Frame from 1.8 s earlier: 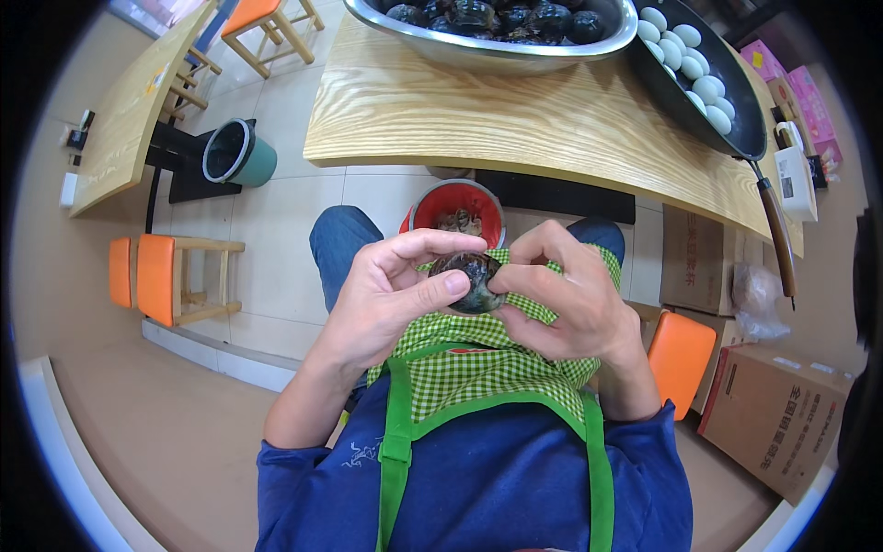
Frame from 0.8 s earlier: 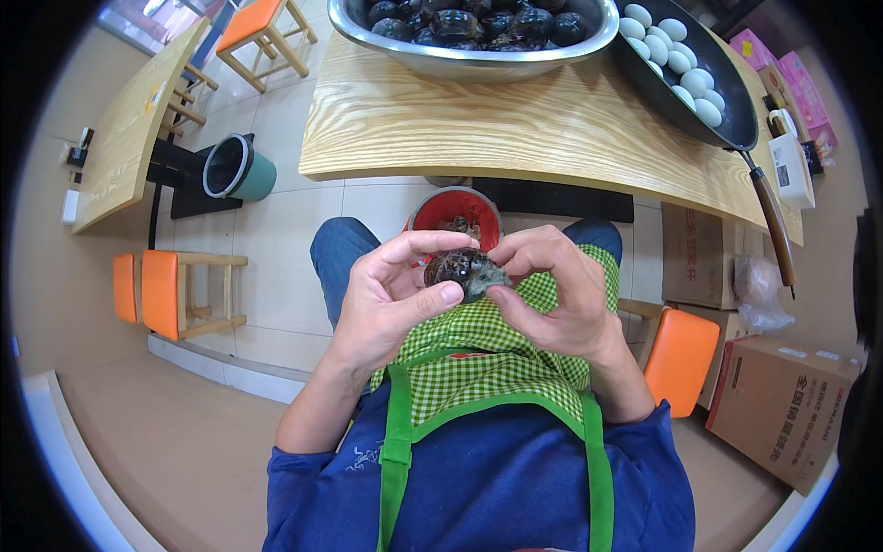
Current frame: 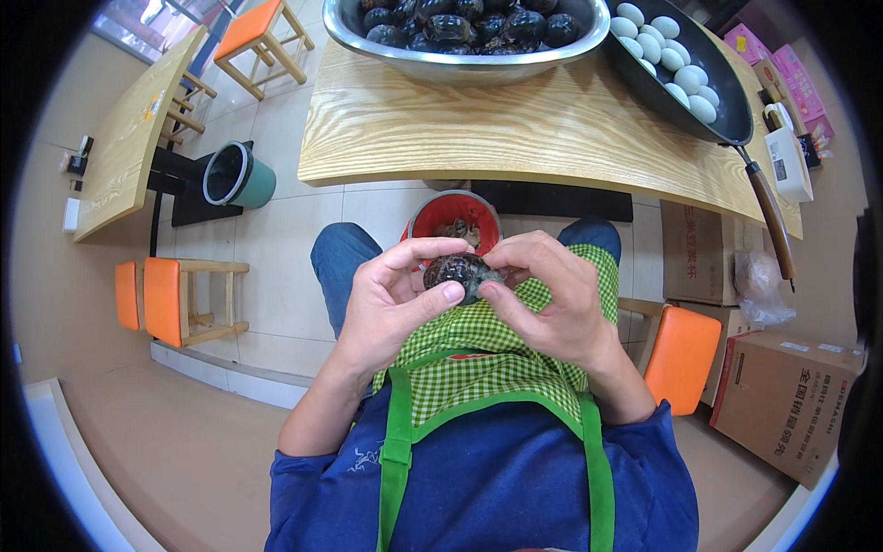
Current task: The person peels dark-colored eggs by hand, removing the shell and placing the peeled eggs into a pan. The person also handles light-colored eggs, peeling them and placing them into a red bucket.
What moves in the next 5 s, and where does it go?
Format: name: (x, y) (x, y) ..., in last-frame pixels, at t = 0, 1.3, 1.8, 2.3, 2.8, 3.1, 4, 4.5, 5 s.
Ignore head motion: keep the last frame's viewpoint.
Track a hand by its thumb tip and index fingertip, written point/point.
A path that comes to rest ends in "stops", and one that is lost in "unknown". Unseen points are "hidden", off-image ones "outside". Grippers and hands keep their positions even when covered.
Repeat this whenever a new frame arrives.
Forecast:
dark mottled egg with grey-green tip: (458, 277) (456, 280) (462, 280) (455, 274) (457, 279) (457, 281) (389, 265) (395, 228) (393, 263)
left hand: (461, 293)/(464, 243) (465, 292)/(465, 246) (454, 281)/(463, 249) (452, 276)/(459, 244) (454, 284)/(461, 246) (446, 278)/(465, 245) (358, 323)/(403, 229) (370, 258)/(407, 211) (375, 302)/(396, 228)
right hand: (494, 280)/(495, 259) (485, 275)/(486, 255) (490, 261)/(481, 254) (488, 274)/(485, 253) (486, 271)/(483, 252) (493, 261)/(484, 250) (439, 216)/(441, 204) (460, 234)/(463, 220) (460, 225)/(462, 217)

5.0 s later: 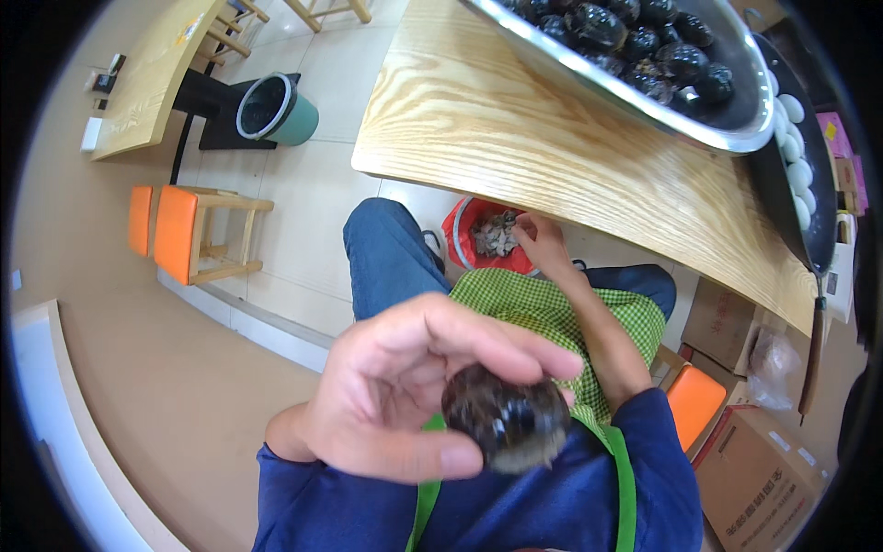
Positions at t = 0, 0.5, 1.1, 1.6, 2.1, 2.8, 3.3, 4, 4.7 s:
dark mottled egg with grey-green tip: (505, 418) (502, 366) (498, 390) (502, 377) (492, 538) (508, 405) (488, 320) (506, 351) (500, 354)
left hand: (475, 468)/(514, 355) (504, 387)/(524, 318) (505, 409)/(525, 351) (492, 397)/(517, 326) outside/(512, 528) (480, 449)/(518, 375) (477, 370)/(493, 257) (505, 389)/(506, 319) (476, 364)/(513, 306)
right hand: (516, 229)/(519, 219) (540, 379)/(551, 363) (545, 379)/(543, 369) (585, 335)/(584, 317) (512, 223)/(512, 209) (507, 225)/(515, 214) (540, 256)/(543, 237) (545, 364)/(559, 337) (531, 386)/(538, 367)

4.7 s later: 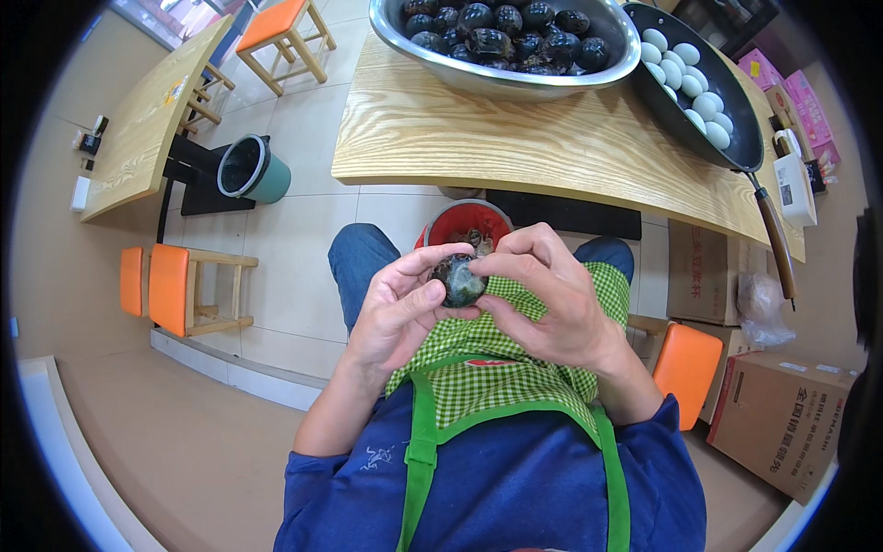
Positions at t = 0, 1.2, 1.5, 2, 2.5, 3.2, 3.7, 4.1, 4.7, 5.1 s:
left hand: (440, 284)/(463, 245) (468, 303)/(456, 244) (469, 300)/(450, 242) unknown
right hand: (491, 302)/(484, 266) (497, 300)/(504, 285) (489, 299)/(493, 270) (491, 296)/(496, 265) (493, 302)/(495, 285) (494, 293)/(508, 280) (510, 273)/(527, 270) (498, 280)/(507, 251) (508, 273)/(501, 258) (504, 278)/(496, 257)

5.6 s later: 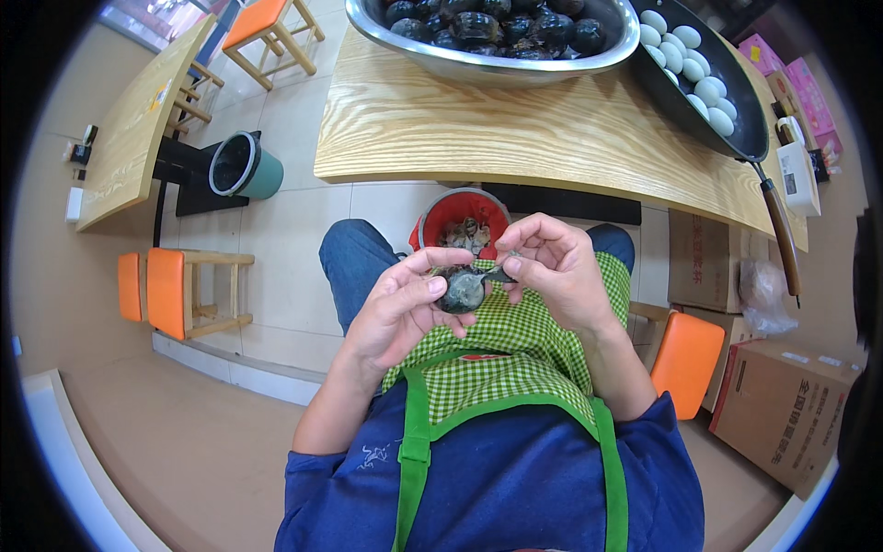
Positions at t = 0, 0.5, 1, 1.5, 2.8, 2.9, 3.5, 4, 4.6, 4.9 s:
dark mottled egg with grey-green tip: (458, 290) (452, 285) (453, 289) (452, 288) (450, 276) (449, 275) (447, 344) (413, 154) outside (465, 23)
left hand: (440, 275)/(470, 255) (437, 267)/(461, 260) (432, 267)/(468, 260) (435, 270)/(463, 263) (437, 280)/(458, 244) (436, 282)/(457, 244) (372, 351)/(433, 248) (413, 209)/(402, 117) (463, 23)/outside (447, 51)/(454, 16)
right hand: (507, 259)/(500, 243) (483, 284)/(477, 260) (500, 248)/(495, 242) (482, 284)/(478, 271) (505, 296)/(499, 283) (506, 292)/(500, 279) (460, 212)/(462, 203) (464, 245)/(464, 230) (467, 238)/(469, 222) (473, 237)/(474, 227)

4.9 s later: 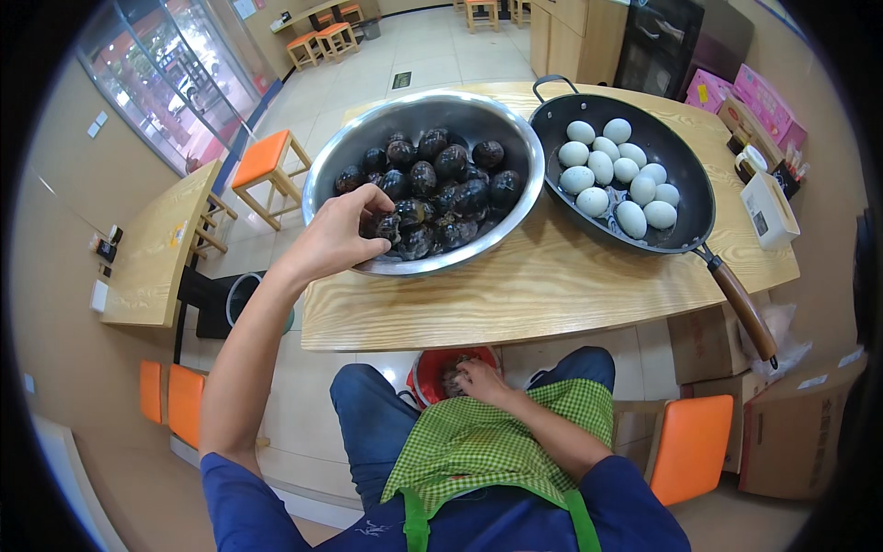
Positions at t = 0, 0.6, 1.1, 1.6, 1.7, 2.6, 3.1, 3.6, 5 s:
dark mottled egg with grey-green tip: (384, 229) (380, 247) stops
smooth glossy black egg: (470, 196) (470, 196) (468, 185) (533, 383) (520, 387) (477, 311) (469, 184) (468, 195) (477, 194)
left hand: (384, 244)/(388, 208) (464, 210)/(456, 172) (473, 200)/(475, 171) (537, 384)/(554, 315) (530, 414)/(567, 326) (497, 250)/(480, 233) (476, 192)/(465, 169) (483, 183)/(464, 188) (423, 402)/(422, 380)
right hand: (459, 378)/(461, 367) (459, 386)/(461, 377) (459, 382)/(463, 375) (459, 384)/(456, 376) (460, 386)/(459, 376) (460, 386)/(458, 374) (462, 388)/(465, 381) (461, 387)/(465, 382) (515, 379)/(515, 365)

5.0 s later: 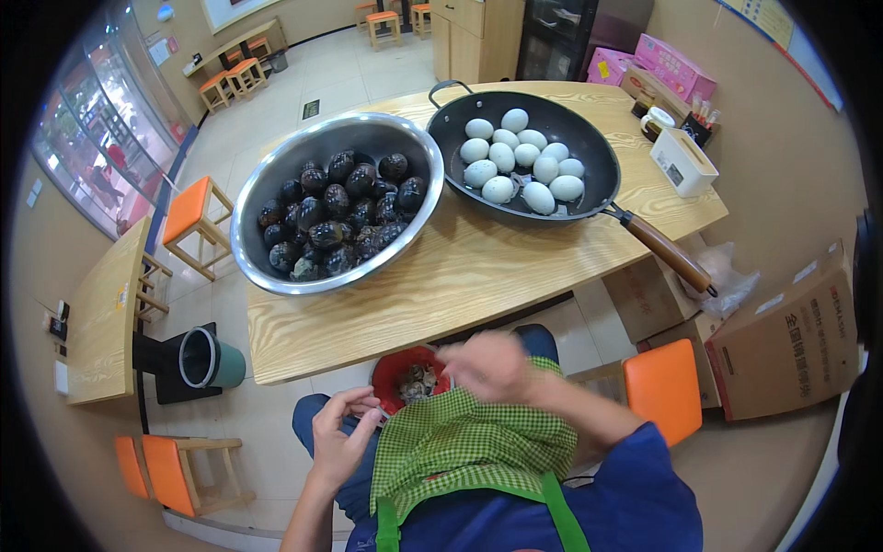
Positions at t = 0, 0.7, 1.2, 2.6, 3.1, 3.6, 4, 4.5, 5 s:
left hand: (376, 413)/(369, 392) (383, 450)/(373, 429) (375, 459)/(365, 441) (379, 457)/(370, 439) (378, 456)/(369, 437) (380, 452)/(372, 433) stops
right hand: (455, 369)/(451, 356) (527, 198)/(542, 184) (526, 192)/(524, 178) (519, 183)/(521, 184) (515, 184)/(513, 182) (521, 187)/(519, 183) (520, 183)/(525, 182) (533, 160)/(542, 162) (562, 195)/(549, 168)

